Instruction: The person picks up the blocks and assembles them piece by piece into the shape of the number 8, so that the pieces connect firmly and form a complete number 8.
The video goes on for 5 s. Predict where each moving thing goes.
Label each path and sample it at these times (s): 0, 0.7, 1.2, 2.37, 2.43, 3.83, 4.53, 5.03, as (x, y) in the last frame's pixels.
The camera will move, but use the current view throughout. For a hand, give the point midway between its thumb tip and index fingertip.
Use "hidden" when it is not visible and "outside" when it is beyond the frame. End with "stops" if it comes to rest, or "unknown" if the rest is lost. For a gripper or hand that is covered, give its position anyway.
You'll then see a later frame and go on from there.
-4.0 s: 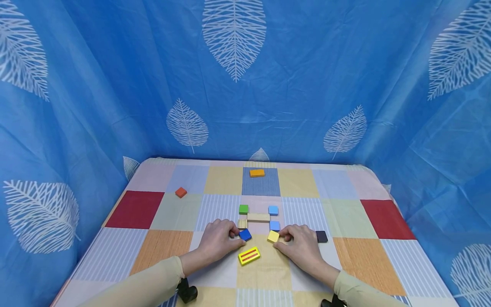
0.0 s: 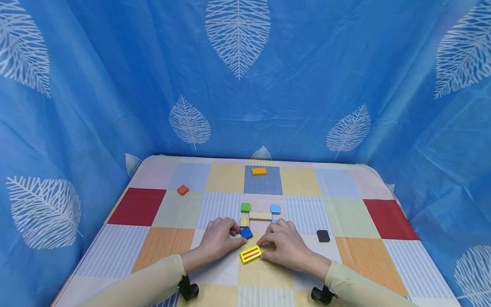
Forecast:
yellow block with red stripes: (251, 254) (253, 253) (260, 246) stops
right hand: (261, 253) (262, 252) (270, 248) (267, 245) (267, 245) (267, 245) (282, 239) (282, 240)

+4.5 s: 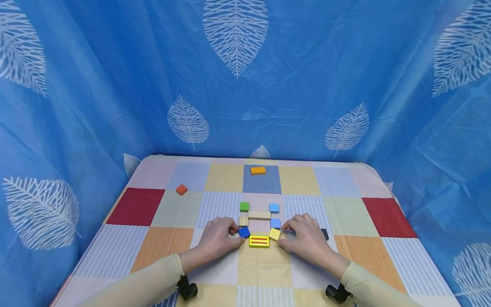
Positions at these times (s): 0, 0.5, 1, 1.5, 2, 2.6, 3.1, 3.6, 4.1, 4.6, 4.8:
left hand: (241, 238) (241, 238) (241, 238) (241, 238) (241, 238) (236, 232) (233, 229) (229, 223) (230, 210) (236, 208) (238, 208)
right hand: (281, 238) (281, 239) (281, 240) (281, 240) (282, 240) (289, 234) (293, 229) (297, 223) (300, 217) stops

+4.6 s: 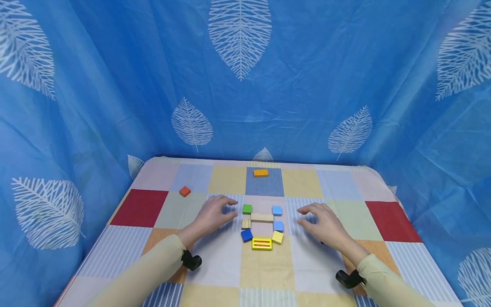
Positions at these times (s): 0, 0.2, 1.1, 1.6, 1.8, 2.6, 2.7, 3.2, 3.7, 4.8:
right hand: (300, 218) (301, 219) (315, 222) (330, 229) (333, 235) (332, 239) stops

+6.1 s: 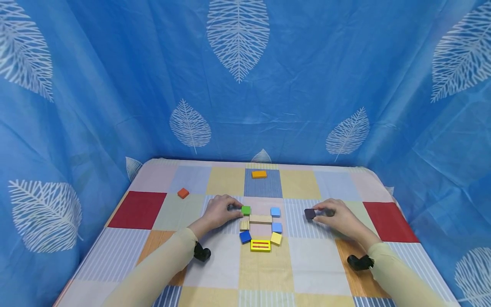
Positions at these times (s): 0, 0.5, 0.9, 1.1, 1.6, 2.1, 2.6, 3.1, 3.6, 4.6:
black square block: (310, 214) (300, 208) (294, 206) (289, 204) (282, 200) (277, 199) (275, 200) stops
right hand: (316, 215) (305, 210) (299, 206) (295, 204) (287, 200) (282, 199) (280, 200) stops

